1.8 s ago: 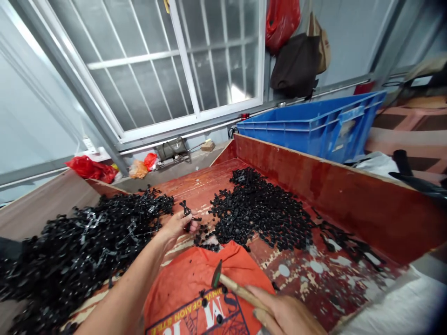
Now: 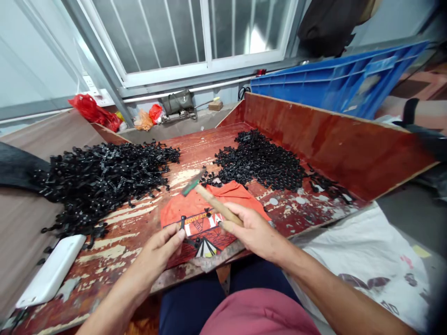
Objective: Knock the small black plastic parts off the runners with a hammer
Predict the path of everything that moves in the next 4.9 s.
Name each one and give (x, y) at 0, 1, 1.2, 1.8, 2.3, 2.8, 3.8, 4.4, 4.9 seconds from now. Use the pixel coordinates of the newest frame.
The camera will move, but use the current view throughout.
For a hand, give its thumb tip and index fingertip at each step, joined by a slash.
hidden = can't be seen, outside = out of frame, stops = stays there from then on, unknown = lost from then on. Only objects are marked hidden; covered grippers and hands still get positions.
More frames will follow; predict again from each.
wooden-handled hammer: (219, 207) (216, 216) (206, 218) (215, 209) (170, 221) (166, 211) (226, 215) (223, 216) (220, 217)
black plastic runner: (187, 233) (203, 242) (205, 245) (140, 248) (119, 277) (126, 258) (181, 224) stops
left hand: (192, 232)/(192, 243) (193, 238)/(184, 222) (197, 256)/(203, 232) (145, 227)/(147, 239) (127, 266)/(129, 267) (134, 237)/(134, 244) (184, 219)/(182, 234) stops
right hand: (221, 226)/(217, 223) (222, 242)/(222, 240) (216, 244)/(216, 242) (218, 224)/(216, 225) (180, 223)/(179, 222) (172, 218)/(176, 218) (231, 221)/(223, 216) (232, 223)/(217, 209) (230, 222)/(213, 206)

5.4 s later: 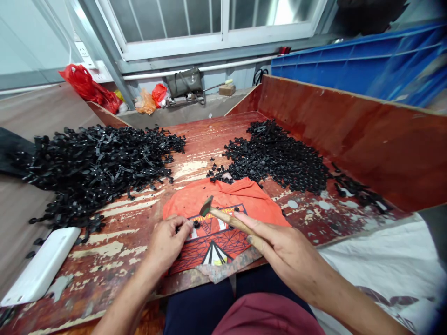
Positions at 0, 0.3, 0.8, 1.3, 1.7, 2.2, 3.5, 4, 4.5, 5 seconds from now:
wooden-handled hammer: (239, 225) (236, 228) (232, 223) (230, 223) (262, 199) (236, 204) (205, 209) (197, 203) (239, 197) (255, 215)
black plastic runner: (187, 226) (187, 226) (186, 227) (186, 227) (186, 228) (195, 214) (201, 227) (191, 219) (185, 210) (191, 207)
left hand: (191, 221)/(188, 237) (192, 221)/(188, 237) (192, 223)/(189, 237) (191, 224)/(188, 238) (192, 231)/(193, 206) (206, 207)/(198, 193) (209, 220)/(202, 209) (197, 222)/(195, 226) (195, 209)/(187, 218) (197, 205)/(189, 215)
right hand: (250, 233)/(231, 210) (248, 236)/(228, 215) (248, 234)/(227, 213) (242, 241)/(224, 218) (270, 219)/(256, 203) (240, 213)/(238, 217) (213, 231)/(208, 228) (203, 218)/(205, 223) (241, 212)/(231, 202) (261, 228)/(248, 219)

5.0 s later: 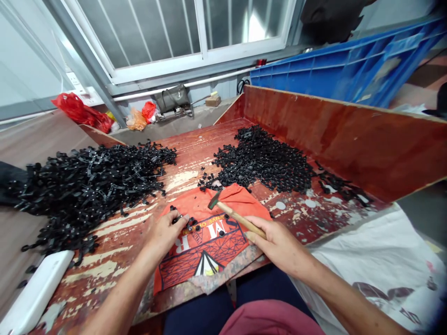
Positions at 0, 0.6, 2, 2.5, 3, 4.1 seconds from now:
wooden-handled hammer: (242, 221) (238, 222) hidden hidden (246, 230) (237, 232)
black plastic runner: (182, 219) (184, 220) (188, 230) (184, 227) (181, 224) (189, 225)
right hand: (248, 233)/(237, 225) (244, 229)/(229, 216) unknown

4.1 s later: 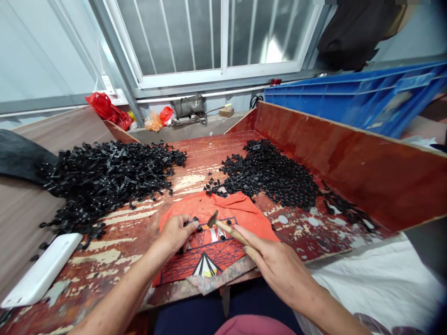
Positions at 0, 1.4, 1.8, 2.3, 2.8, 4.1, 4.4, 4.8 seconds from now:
wooden-handled hammer: (239, 237) (224, 242) (231, 237) (227, 245) (232, 246) (266, 253) stops
black plastic runner: (193, 224) (185, 226) (185, 221) (187, 236) (181, 240) (212, 234) stops
left hand: (203, 222)/(194, 230) (184, 219)/(187, 214) (182, 222)/(184, 211) (191, 233)/(193, 230) (173, 247)/(187, 243) (222, 231)/(216, 233) stops
right hand: (249, 246)/(232, 226) (233, 251)/(215, 232) (241, 245)/(224, 225) (241, 255)/(224, 233) (242, 253)/(225, 231) (279, 264)/(261, 241) (277, 264)/(260, 241) (276, 263)/(260, 241)

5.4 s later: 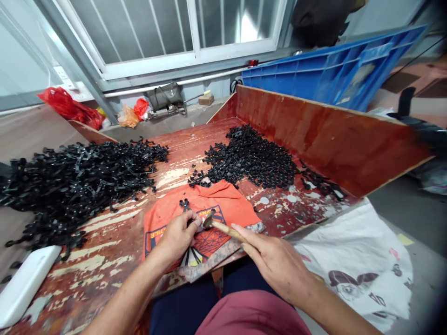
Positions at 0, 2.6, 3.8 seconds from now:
wooden-handled hammer: (237, 235) (236, 210) (240, 207)
black plastic runner: (194, 222) (217, 214) (205, 212)
left hand: (204, 219)/(200, 226) (223, 154)/(227, 150) (204, 204)/(204, 209)
right hand: (248, 243)/(232, 226) (245, 225)/(235, 213) (247, 217)/(233, 206)

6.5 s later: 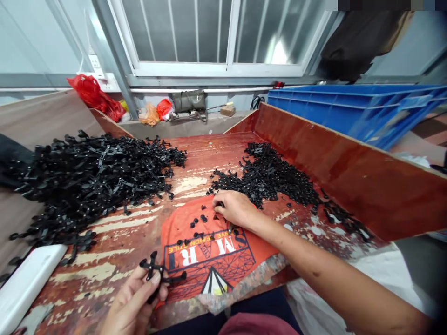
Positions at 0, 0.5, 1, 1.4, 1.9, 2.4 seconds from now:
black plastic runner: (161, 273) (160, 274) (152, 290) (150, 287) (143, 262) (189, 220)
left hand: (163, 274)/(159, 270) (158, 275)/(155, 266) (149, 287)/(149, 275) (156, 278)/(160, 275) (166, 262)/(159, 257) (187, 224)/(186, 229)
right hand: (217, 208)/(214, 210) (229, 248)/(220, 243) (194, 242)/(194, 243) (187, 248)/(183, 249) (201, 244)/(199, 249) (192, 237)/(191, 242)

